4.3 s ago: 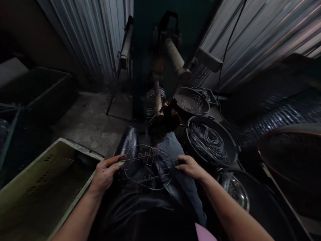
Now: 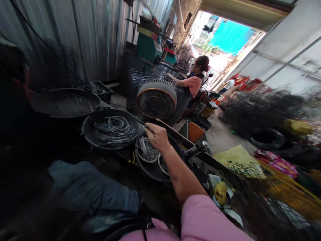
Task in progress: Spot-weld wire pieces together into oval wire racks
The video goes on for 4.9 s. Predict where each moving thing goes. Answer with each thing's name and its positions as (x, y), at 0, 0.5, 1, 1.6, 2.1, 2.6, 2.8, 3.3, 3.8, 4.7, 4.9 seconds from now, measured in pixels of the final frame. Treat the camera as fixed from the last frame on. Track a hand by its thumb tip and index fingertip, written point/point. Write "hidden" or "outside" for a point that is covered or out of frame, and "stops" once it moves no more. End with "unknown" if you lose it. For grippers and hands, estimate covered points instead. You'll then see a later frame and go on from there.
oval wire ring: hidden (115, 148) (96, 177) (52, 214) (61, 211) (63, 208) (60, 211) (62, 208) (58, 218) (67, 211) (66, 214)
wire rack frame: hidden hidden (44, 235) (51, 219) (60, 213) (63, 209) (61, 213) (63, 210) (59, 220) (66, 214) (66, 216)
right hand: (146, 129)/(142, 126) (146, 126)/(144, 124) (118, 146)/(121, 143) (74, 168)/(78, 165) (84, 169)/(86, 165) (82, 169)/(84, 165) (81, 171)/(84, 166) (83, 169)/(86, 164) (79, 177)/(83, 171) (87, 175)/(90, 170) (88, 182)/(91, 171)

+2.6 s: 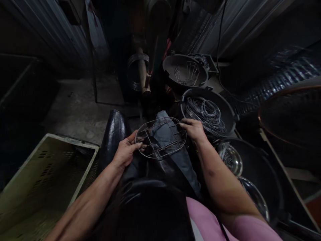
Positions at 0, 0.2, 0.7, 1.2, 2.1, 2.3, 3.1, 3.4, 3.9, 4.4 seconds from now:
oval wire ring: (161, 138) (160, 139) (160, 137) (158, 141) (161, 142) (161, 142) (163, 144) (163, 144) (160, 147) (161, 146)
wire rack frame: (161, 139) (160, 140) (160, 139) (158, 142) (160, 142) (161, 144) (163, 146) stops
left hand: (143, 144)/(139, 131) (142, 144)/(139, 130) (142, 145)/(139, 131) (140, 147)/(137, 131) (139, 132)/(142, 132) (140, 133)/(142, 133) (145, 137)/(142, 130) (155, 146)/(142, 130) (147, 157)/(146, 147) (152, 166)/(150, 153)
right hand: (179, 124)/(179, 121) (180, 125)/(179, 122) (179, 124)/(180, 122) (176, 127)/(177, 125) (182, 131)/(182, 129) (183, 136)/(183, 130) (180, 153)/(183, 130) stops

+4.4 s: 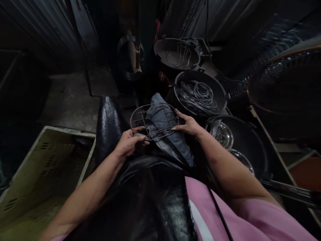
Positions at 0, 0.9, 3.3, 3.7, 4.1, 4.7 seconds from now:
oval wire ring: (154, 122) (145, 116) (137, 97) stops
wire rack frame: (156, 123) (145, 117) (137, 97) stops
right hand: (173, 128)/(174, 109) (167, 107)/(165, 105) (188, 97)/(189, 99) (145, 98)/(146, 100) (138, 92)/(138, 93) (138, 95)/(138, 96)

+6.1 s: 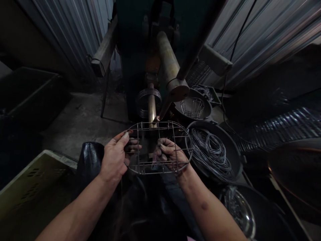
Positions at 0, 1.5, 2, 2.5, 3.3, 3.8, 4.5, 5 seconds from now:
oval wire ring: (158, 147) hidden (166, 157) (159, 158) (161, 164) (158, 166) (164, 161) (163, 148)
wire rack frame: (156, 148) hidden (164, 157) (157, 158) (159, 165) (157, 167) (163, 161) (161, 149)
short wire rod: (160, 142) hidden (170, 153) (163, 155) (162, 161) (160, 164) (165, 158) (164, 145)
short wire rod: hidden hidden hidden hidden hidden (152, 163) (156, 153) (157, 143)
right hand: (161, 147)/(160, 145) (231, 204)/(231, 202) (227, 201)/(229, 202) (237, 203)/(240, 204) (158, 171)/(157, 166) (152, 167)/(151, 164) (158, 162)/(157, 158) (158, 149)/(157, 146)

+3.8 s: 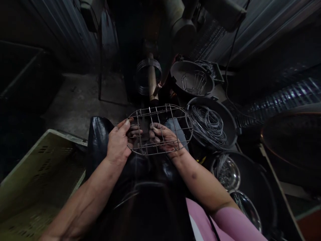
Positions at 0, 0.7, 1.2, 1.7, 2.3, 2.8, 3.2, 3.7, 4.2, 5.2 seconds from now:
oval wire ring: (159, 129) (164, 124) (163, 112) (166, 109) (168, 111) (167, 149) (146, 139) (147, 124) (155, 125) (157, 109)
wire rack frame: (158, 130) (163, 124) (162, 113) (164, 110) (166, 112) (165, 151) (145, 141) (146, 125) (155, 126) (157, 109)
short wire rod: (160, 127) (165, 121) (165, 110) (168, 107) (169, 108) (159, 113) (152, 117) (143, 121) (151, 123) (154, 107)
short wire rod: (153, 127) (157, 118) (157, 108) (160, 104) (161, 105) (157, 111) (154, 116) (151, 121) (159, 123) (162, 107)
left hand: (131, 122)/(132, 119) (136, 112)/(136, 110) (135, 100)/(135, 99) (139, 95)/(138, 95) (140, 99)/(140, 98) (169, 153)/(192, 130) (129, 115)/(131, 113) (119, 114)/(120, 113) (128, 120)/(128, 117) (128, 100)/(130, 99)
right hand: (154, 130)/(152, 128) (159, 125)/(157, 123) (159, 113)/(157, 111) (161, 109)/(159, 109) (163, 111)/(161, 110) unknown

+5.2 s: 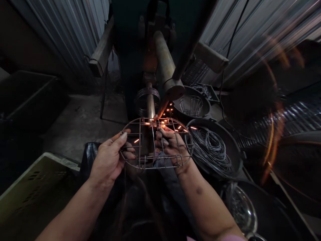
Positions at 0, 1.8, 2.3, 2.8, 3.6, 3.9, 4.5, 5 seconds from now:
oval wire ring: (156, 143) (175, 189) (154, 155) (145, 155) (140, 125) (138, 124) (139, 117) (140, 113)
wire rack frame: (156, 143) (174, 190) (153, 155) (145, 154) (140, 123) (137, 121) (138, 116) (140, 112)
left hand: (128, 136)/(129, 132) (160, 193)/(159, 185) (140, 182)/(139, 173) (131, 184)/(130, 174) (136, 149)/(134, 142) (131, 145)/(131, 138) (132, 139)/(132, 132) (134, 132)/(135, 126)

